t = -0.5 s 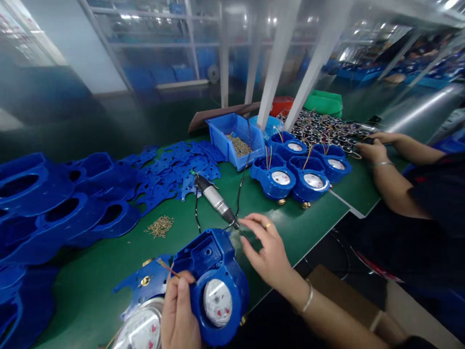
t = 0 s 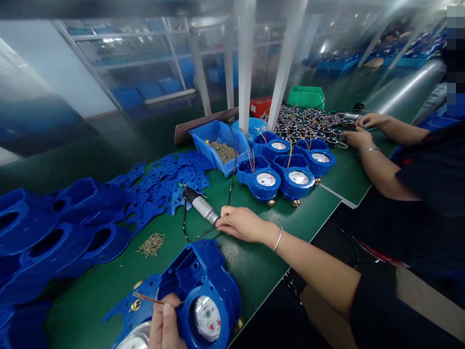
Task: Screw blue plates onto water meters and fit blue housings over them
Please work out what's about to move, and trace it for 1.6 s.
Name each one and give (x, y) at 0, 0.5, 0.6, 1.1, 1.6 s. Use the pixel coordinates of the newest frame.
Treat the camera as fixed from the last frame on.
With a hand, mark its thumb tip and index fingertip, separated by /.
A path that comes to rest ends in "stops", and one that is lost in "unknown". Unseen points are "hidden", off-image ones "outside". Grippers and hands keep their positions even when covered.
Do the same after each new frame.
blue plastic meter housing: (205, 293) (211, 286) (214, 284) (218, 285) (218, 285)
water meter with blue plate: (209, 310) (215, 302) (215, 298) (219, 301) (219, 301)
right hand: (219, 223)/(217, 224) (219, 232)/(218, 214) (224, 253)/(224, 228) (233, 255)/(233, 236) (228, 251)/(227, 235)

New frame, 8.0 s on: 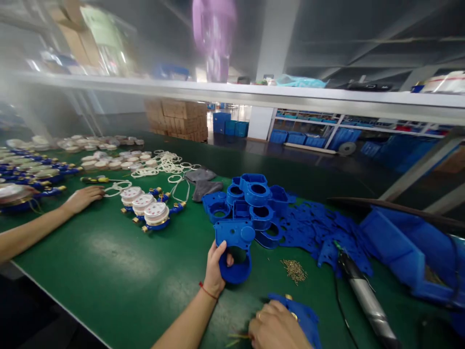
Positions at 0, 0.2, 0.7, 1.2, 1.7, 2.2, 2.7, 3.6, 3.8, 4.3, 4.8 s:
blue plastic meter housing: (234, 249) (235, 250) (238, 271) (251, 283) (251, 288) (256, 287) (255, 286) (264, 290) (265, 291) (276, 300) (302, 337)
left hand: (226, 241)/(227, 248) (227, 242)/(227, 250) (230, 265)/(230, 266) (253, 293)/(234, 282) (256, 303)/(235, 290) (263, 312)/(242, 299) (263, 312)/(244, 301) (281, 331)/(254, 310) (284, 335)/(255, 312) outside/(260, 317) outside/(303, 319)
right hand: (259, 333)/(256, 340) (266, 306)/(261, 315) (273, 303)/(262, 298) (272, 310)/(264, 321) (269, 301)/(264, 316) (270, 298)/(268, 311) (270, 298)/(268, 311) (274, 302)/(271, 311) (275, 308)/(273, 306) (317, 299)/(296, 281) (322, 293)/(291, 295)

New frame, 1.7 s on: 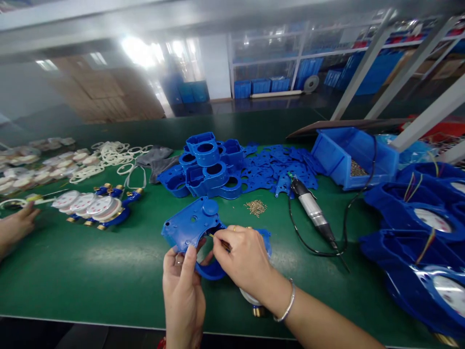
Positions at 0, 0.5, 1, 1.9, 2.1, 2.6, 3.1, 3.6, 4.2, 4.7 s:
blue plastic meter housing: (196, 236) (198, 233) (197, 233) (200, 233) (201, 233) (218, 236) (244, 251) (242, 253) (242, 251) (250, 264)
left hand: (193, 245)/(186, 243) (200, 249)/(190, 246) (202, 249)/(192, 247) (214, 256)/(195, 251) (218, 258)/(196, 251) (233, 268)/(203, 253) (227, 266)/(228, 241) (233, 239)/(238, 233) (236, 233)/(240, 239) (233, 234)/(234, 241)
right hand: (218, 238)/(216, 250) (218, 236)/(221, 246) (218, 236)/(220, 246) (222, 237)/(223, 244) (223, 241)/(223, 240) (250, 221)/(239, 215) (261, 215)/(235, 227) (258, 216)/(232, 226) (258, 212)/(237, 224) (269, 243)/(262, 223)

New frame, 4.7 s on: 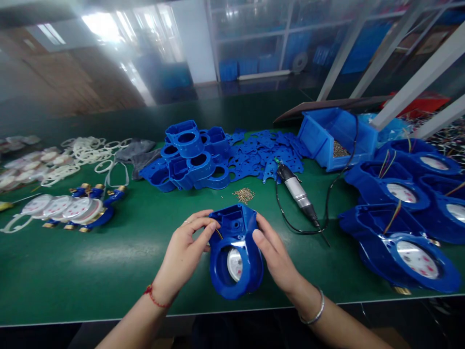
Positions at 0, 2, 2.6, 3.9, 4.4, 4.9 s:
left hand: (217, 224)/(220, 230) (220, 226)/(227, 232) (218, 225)/(224, 229) (218, 224)/(227, 231) (223, 225)/(228, 232) (227, 231)/(234, 233)
right hand: (252, 229)/(247, 211) (244, 222)/(245, 208) (256, 217)/(249, 205) (269, 234)/(269, 211) (249, 213)/(246, 209) (249, 220)/(248, 212)

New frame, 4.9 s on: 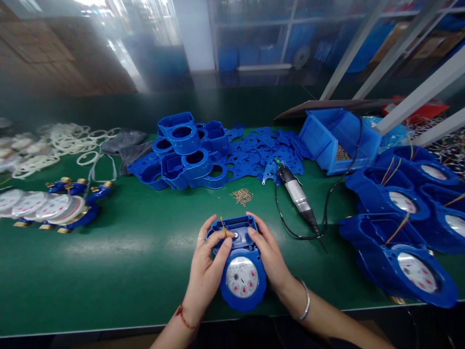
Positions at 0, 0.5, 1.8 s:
left hand: (225, 238)/(233, 240) (223, 243)/(224, 229) (221, 244)/(219, 241)
right hand: (250, 227)/(247, 216) (252, 229)/(249, 219) (249, 278)/(250, 240)

